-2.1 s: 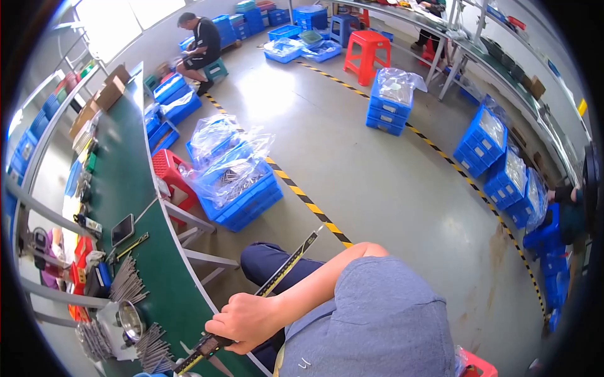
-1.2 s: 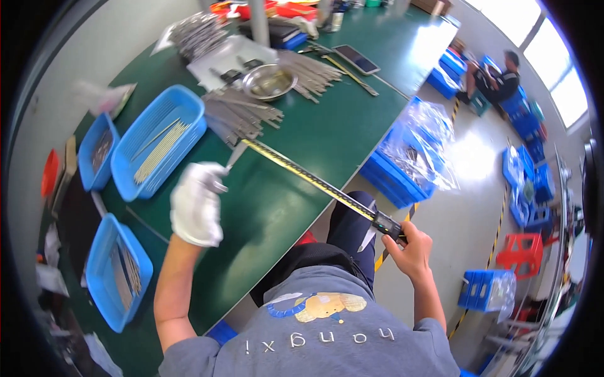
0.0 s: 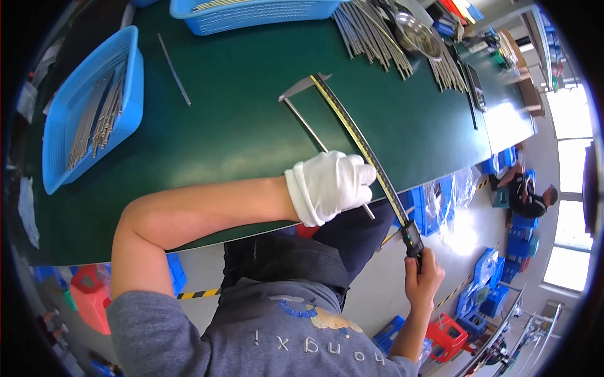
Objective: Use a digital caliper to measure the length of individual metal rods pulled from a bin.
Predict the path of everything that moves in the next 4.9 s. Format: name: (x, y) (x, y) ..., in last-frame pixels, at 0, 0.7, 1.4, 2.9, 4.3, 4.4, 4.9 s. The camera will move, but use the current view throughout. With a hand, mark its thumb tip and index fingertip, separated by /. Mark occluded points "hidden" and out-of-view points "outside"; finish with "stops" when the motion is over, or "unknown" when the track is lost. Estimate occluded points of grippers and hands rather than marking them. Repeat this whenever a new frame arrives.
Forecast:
digital caliper: (374, 160) (359, 162) (371, 159) (376, 158) (370, 162) stops
left hand: (353, 201)/(353, 198) (342, 202)/(353, 203) (358, 209)/(353, 203) (362, 207)/(356, 201) (348, 205)/(354, 203) (344, 202)/(355, 203) (333, 200)/(351, 203)
right hand: (408, 257)/(417, 252) (394, 256)/(408, 245) (402, 256)/(415, 248) (403, 252)/(415, 246) (393, 249)/(409, 245) stops

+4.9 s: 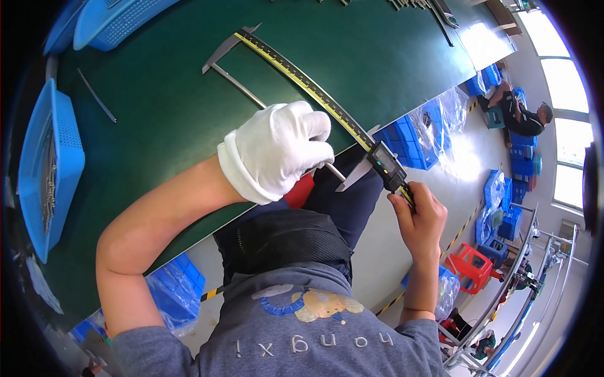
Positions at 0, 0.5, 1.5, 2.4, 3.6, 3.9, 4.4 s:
digital caliper: (332, 107) (324, 122) (314, 129) (329, 86) (333, 113) stops
left hand: (301, 160)/(321, 158) (291, 170)/(323, 160) (405, 11)/(408, 11) (63, 105)/(59, 117) (286, 164)/(302, 157) (288, 162)/(301, 155) (291, 163)/(301, 156)
right hand: (386, 196)/(406, 191) (373, 197)/(397, 197) (344, 181)/(365, 182) (395, 161)/(407, 158) (388, 190)/(405, 181) (390, 190)/(406, 182) (393, 194)/(407, 185)

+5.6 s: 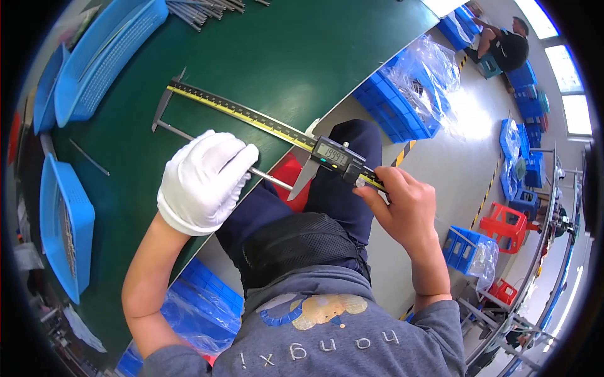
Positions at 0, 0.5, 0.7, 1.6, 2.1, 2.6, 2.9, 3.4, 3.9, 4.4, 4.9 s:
digital caliper: (281, 130) (274, 130) (299, 125) (293, 103) (286, 112) (292, 117) (294, 116) (297, 113) (298, 114) (286, 123) (279, 127)
metal rod: (224, 156) (225, 157) (226, 123) hidden hidden hidden hidden hidden hidden hidden hidden
metal rod: hidden hidden hidden hidden hidden (41, 199) (243, 165) (252, 155) (243, 154) (230, 159) (229, 161)
large blue plastic basket of rods: (107, 55) (107, 55) (107, 55) (93, 81) (93, 86) stops
left hand: (239, 176)/(252, 153) (247, 174)/(252, 163) (212, 133)/(227, 118) (114, 81)/(112, 91) (70, 195)/(70, 204) (43, 194)/(47, 196) (214, 170)/(213, 156) (237, 173)/(240, 157) (235, 171)/(238, 155) (220, 165)/(221, 156) (212, 168)/(221, 152)
right hand: (355, 191)/(375, 178) (354, 190)/(375, 175) (364, 182)/(385, 173) (371, 161)/(387, 153) (367, 167)/(383, 155) (369, 171)/(382, 154) (373, 173)/(387, 158) (377, 175)/(392, 160) (379, 177)/(393, 160) (371, 186)/(389, 169) (367, 188)/(386, 175)

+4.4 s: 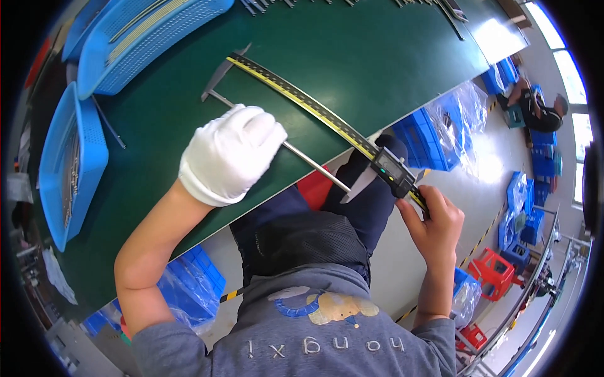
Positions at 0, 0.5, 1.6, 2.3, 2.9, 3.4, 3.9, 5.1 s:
digital caliper: (335, 123) (329, 124) (324, 125) (338, 106) (335, 112) (336, 116) (339, 116) (326, 125)
metal rod: hidden hidden hidden hidden hidden (303, 157) (291, 140) (274, 143)
left hand: (268, 145)/(273, 136) (257, 145)/(274, 132) (299, 170)/(309, 163) (119, 55)/(118, 57) (85, 123)/(89, 124) (303, 169)/(298, 166) (288, 160)/(293, 150) (261, 149)/(275, 140)
right hand: (398, 203)/(418, 192) (396, 204)/(415, 196) (388, 200)/(408, 193) (402, 182)/(420, 180) (400, 183)/(414, 177) (404, 189)/(415, 179) (404, 191)/(417, 182) (396, 202)/(409, 188)

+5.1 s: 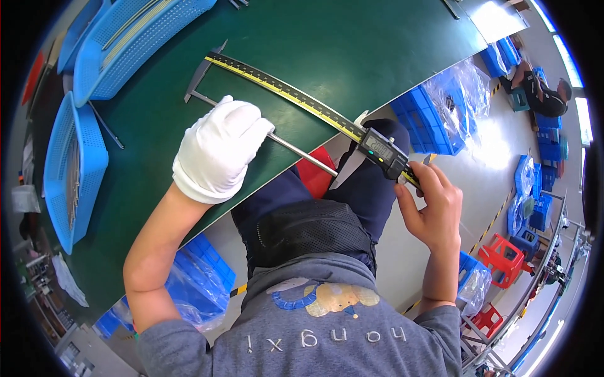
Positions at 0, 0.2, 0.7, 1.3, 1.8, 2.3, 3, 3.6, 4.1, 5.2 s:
digital caliper: (319, 110) (318, 109) (312, 114) (317, 110) (376, 129) (384, 120) (326, 96) (322, 102) (328, 105) (309, 116)
metal rod: hidden hidden hidden hidden hidden hidden hidden hidden (277, 135) (260, 143)
left hand: (253, 138)/(266, 128) (250, 138)/(265, 125) (256, 142)/(273, 126) (266, 144)/(277, 135) (130, 15)/(138, 5) (252, 23)/(246, 47) (99, 128)/(91, 133) (76, 99)/(82, 82) (276, 156)/(290, 141) (254, 154)/(273, 135)
right hand: (396, 186)/(409, 169) (395, 184)/(409, 171) (383, 185)/(402, 172) (393, 184)/(406, 165) (395, 216)/(407, 152) (410, 196)/(443, 168) (408, 167)/(424, 156) (400, 169)/(412, 155) (403, 176)/(414, 161) (390, 184)/(405, 167)

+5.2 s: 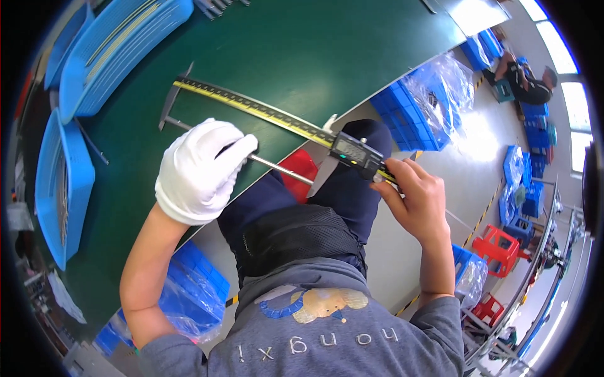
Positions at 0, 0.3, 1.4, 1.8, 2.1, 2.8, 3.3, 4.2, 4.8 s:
digital caliper: (288, 122) (287, 125) (284, 117) (291, 104) (310, 103) (291, 114) (281, 120) (304, 107) hidden
metal rod: hidden hidden hidden hidden hidden hidden (21, 146) (254, 145) (253, 144)
left hand: (235, 163)/(252, 142) (245, 170)/(258, 148) (258, 169)/(267, 158) (145, 26)/(149, 22) (94, 89)/(93, 100) unknown
right hand: (373, 183)/(387, 166) (365, 189)/(378, 163) (370, 177)/(380, 157) (376, 167)/(385, 149) (381, 163)/(391, 144) (354, 166)/(363, 149) (357, 170)/(364, 147) (386, 173)/(396, 152) unknown

